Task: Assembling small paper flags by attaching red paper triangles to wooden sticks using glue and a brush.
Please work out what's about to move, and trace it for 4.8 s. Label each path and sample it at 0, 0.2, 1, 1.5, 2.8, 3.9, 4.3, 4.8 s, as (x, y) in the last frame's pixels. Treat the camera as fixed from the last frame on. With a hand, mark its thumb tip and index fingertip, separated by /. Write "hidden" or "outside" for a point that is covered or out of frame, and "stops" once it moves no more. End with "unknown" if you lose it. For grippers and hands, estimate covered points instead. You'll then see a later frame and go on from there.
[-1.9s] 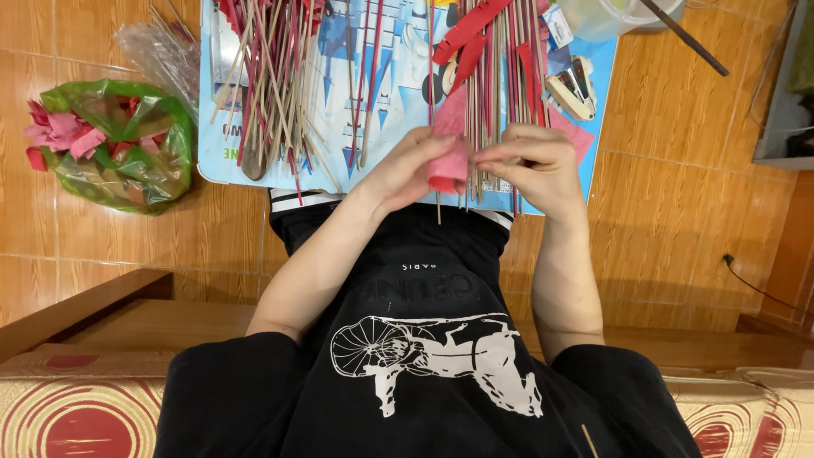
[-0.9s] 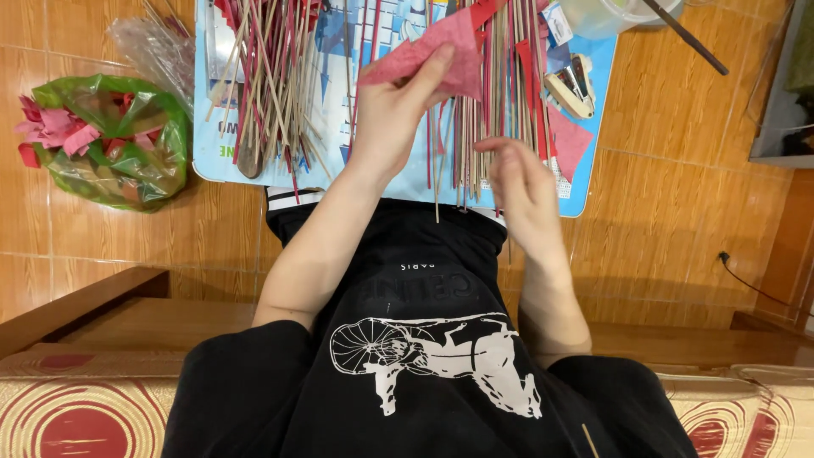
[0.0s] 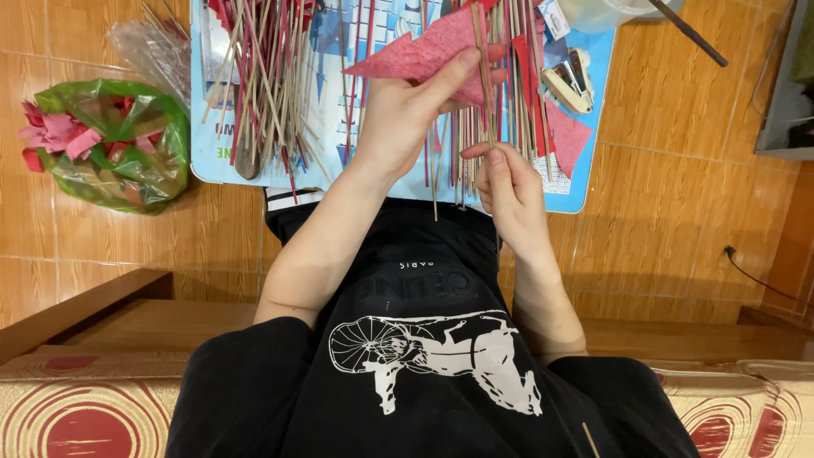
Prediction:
red paper triangle with pale back: (435, 56) (434, 55) (429, 56) (427, 56) (456, 58) (519, 58) (516, 48) (465, 66)
plain wooden stick: (491, 134) (490, 134) (489, 137) (487, 142) (498, 136) (480, 147) (480, 143) (492, 131)
left hand: (463, 57)/(481, 31) (468, 59)/(484, 35) (469, 65)/(480, 43) (465, 68)/(475, 33) (465, 85)/(480, 47) (462, 70)/(470, 52) (476, 66)/(475, 48) (456, 74)/(467, 44)
right hand: (494, 151)/(466, 158) (493, 152)/(466, 160) (495, 145)/(492, 118) (494, 146)/(493, 118) (508, 142)/(507, 112) (488, 159)/(483, 139) (485, 156)/(487, 134) (491, 137)/(498, 114)

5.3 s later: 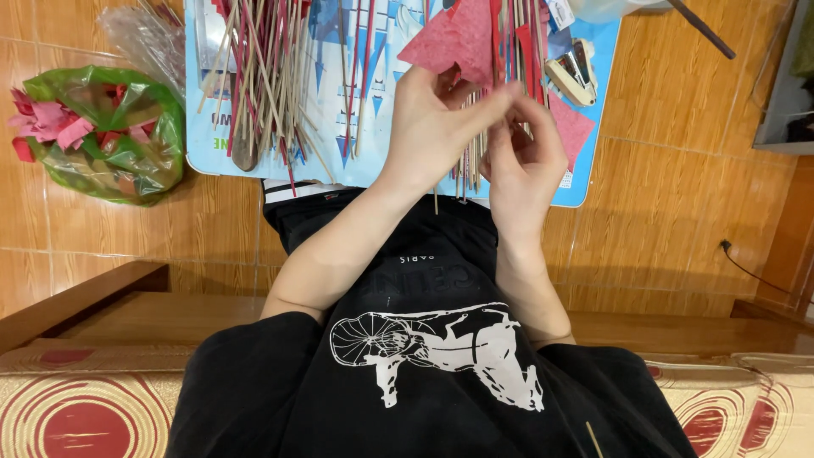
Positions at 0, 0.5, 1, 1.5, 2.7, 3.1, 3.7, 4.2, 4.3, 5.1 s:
red paper triangle with pale back: (458, 41) (443, 37) (443, 49) (444, 59) (437, 35) (435, 36) (434, 40) (440, 51) (445, 53) (466, 28)
plain wooden stick: (496, 121) (493, 118) (496, 121) (498, 128) (484, 126) (489, 122) (488, 123) (494, 118) (495, 117) (484, 107)
left hand: (511, 98)/(494, 50) (490, 76)/(489, 76) (478, 64)/(480, 44) (477, 57)/(481, 42) (469, 37)/(470, 18) (474, 52)/(482, 33) (475, 66)/(483, 47) (478, 66)/(478, 49) (464, 52)/(464, 38) (472, 64)/(479, 53)
right hand: (499, 119)/(506, 98) (502, 106)/(499, 100) (495, 97)/(504, 110) (495, 106)/(510, 115) (487, 116)/(489, 117) (498, 114)/(496, 111) (501, 119)/(493, 114) (501, 101)/(503, 102) (502, 101)/(505, 104) (487, 90)/(495, 97)

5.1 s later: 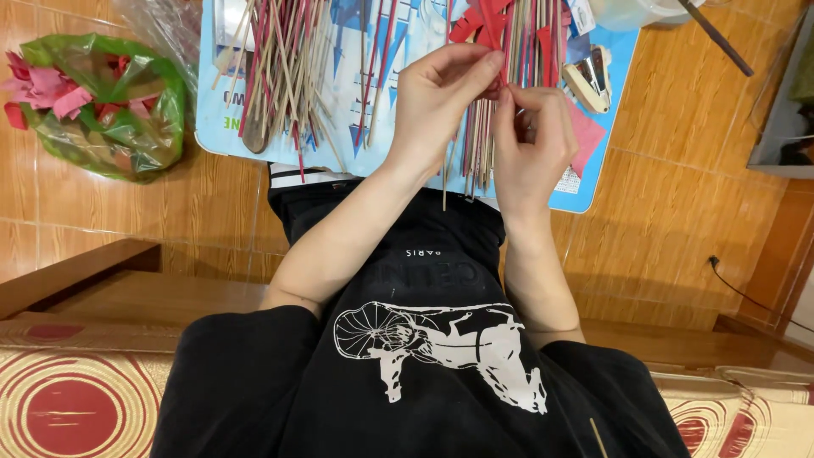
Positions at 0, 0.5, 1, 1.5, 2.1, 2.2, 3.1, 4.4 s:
red paper triangle with pale back: (490, 28) (486, 34) (491, 44) (491, 41) (499, 41) (500, 42) (503, 50) (495, 57)
plain wooden stick: (501, 108) (495, 110) (484, 125) (477, 122) (480, 122) (479, 122) (496, 125) (488, 124)
left hand: (493, 63)/(500, 54) (468, 31)/(473, 30) (457, 19)/(470, 14) (457, 21)/(467, 10) (464, 21)/(472, 8) (467, 19)/(474, 6) (474, 73)/(481, 48) (469, 38)/(470, 34)
right hand: (505, 91)/(514, 99) (490, 101)/(501, 108) (492, 122)/(484, 121) (477, 122)/(476, 127) (478, 122)/(481, 127) (479, 123)/(482, 129) (498, 106)/(506, 121) (482, 117)/(496, 124)

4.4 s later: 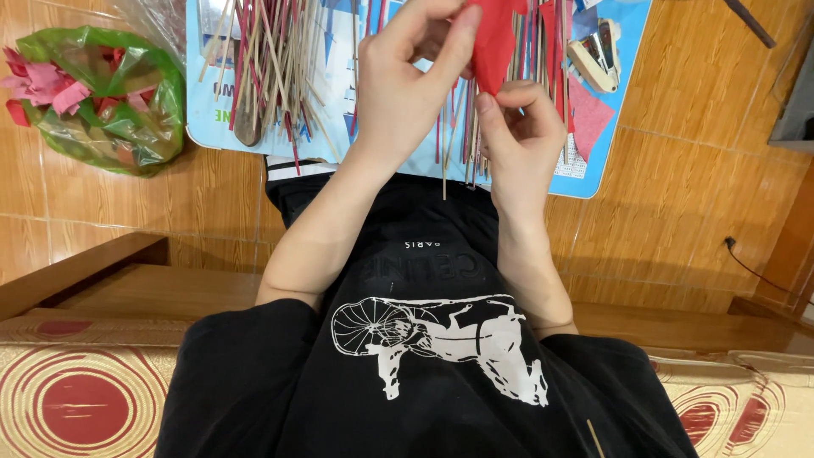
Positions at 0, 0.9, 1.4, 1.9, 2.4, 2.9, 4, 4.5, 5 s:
red paper triangle with pale back: (493, 36) (488, 22) (479, 31) (484, 15) (479, 18) (481, 13) (477, 18) (487, 9) (485, 9)
plain wooden stick: (487, 108) (481, 100) (475, 110) (478, 101) (470, 103) (471, 107) (473, 105) (485, 98) (486, 98)
left hand: (465, 16)/(466, 11) (479, 40)/(480, 32) (471, 36)/(483, 40) (485, 34)/(475, 48) (472, 30)/(470, 18) outside/(447, 47) outside (482, 58)/(480, 50) (483, 67)/(482, 65)
right hand: (481, 100)/(496, 108) (476, 105)/(482, 105) (478, 107)/(465, 109) (473, 103)/(472, 104) (465, 105)/(471, 105) (465, 111)/(457, 113) (466, 112)/(458, 114) (478, 101)/(475, 107) (478, 95)/(474, 105)

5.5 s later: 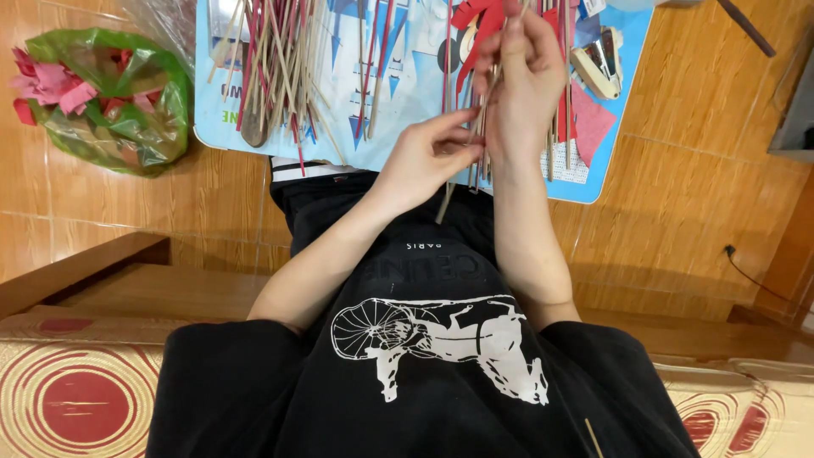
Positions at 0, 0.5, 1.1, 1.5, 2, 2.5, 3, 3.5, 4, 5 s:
plain wooden stick: (493, 83) (396, 62) (380, 47) (394, 17) stops
pink paper triangle: (591, 125) (591, 125) (591, 125) (591, 125) (591, 125) (598, 127) (602, 129) (604, 132) (581, 146) (595, 132)
pink paper triangle: hidden hidden hidden hidden hidden hidden hidden hidden (558, 123) (527, 153)
folded red paper strip: hidden (498, 35) (498, 35) (493, 48) (489, 82) (514, 88) stops
left hand: (478, 147)/(478, 118) (407, 81)/(407, 47) (396, 75)/(392, 38) (405, 81)/(402, 42) (446, 97)/(443, 75) (454, 118)/(489, 90) (454, 125)/(487, 95) (487, 120)/(506, 95) (540, 129)/(538, 120) (514, 154)/(514, 106)
right hand: (516, 27)/(504, 11) (458, 74)/(470, 45) (458, 95)/(459, 72) (465, 104)/(481, 97) (482, 107)/(487, 110) (591, 93)/(590, 93) (604, 128)/(608, 132) (610, 138)/(612, 142) (598, 140)/(594, 140) (526, 143)/(530, 132)

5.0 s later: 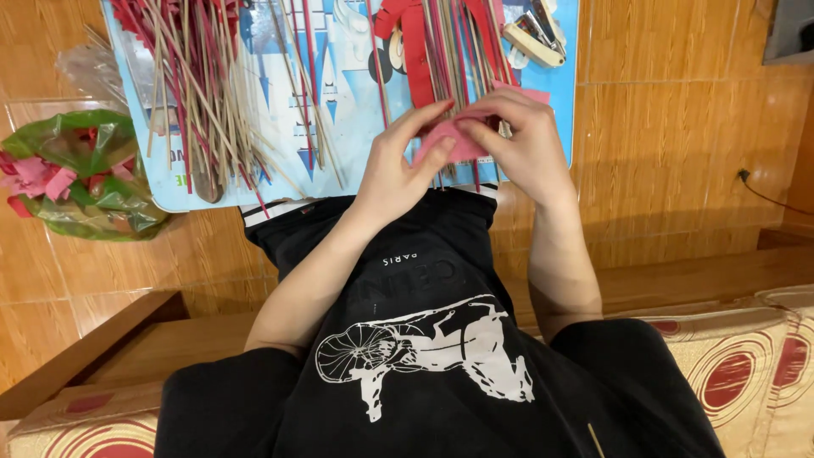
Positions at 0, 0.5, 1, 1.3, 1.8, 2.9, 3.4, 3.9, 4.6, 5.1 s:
pink paper triangle: (453, 141) (467, 97) stops
red-dyed wooden stick: (380, 76) (380, 76) (401, 73) (391, 77) (428, 88) (432, 69) (423, 77) (415, 78) (425, 76) (526, 97)
dark-handled glue brush: hidden hidden hidden hidden hidden (644, 15) (567, 35) (553, 47) outside outside
left hand: (450, 142)/(439, 94) (396, 97)/(376, 73) (400, 98)/(385, 50) (398, 101)/(397, 68) (436, 36)/(436, 11) (434, 41)/(436, 33) (423, 44)/(427, 33) (419, 41)/(424, 32) (427, 55)/(431, 45) (514, 108)/(515, 94)
right hand: (468, 125)/(469, 113) (520, 22)/(516, 21) (453, 79)/(446, 76) (418, 87)/(410, 80) (440, 76)/(437, 73) (664, 29)/(658, 20) (597, 63)/(596, 57) (588, 73)/(585, 67) outside (533, 66)/(515, 66)

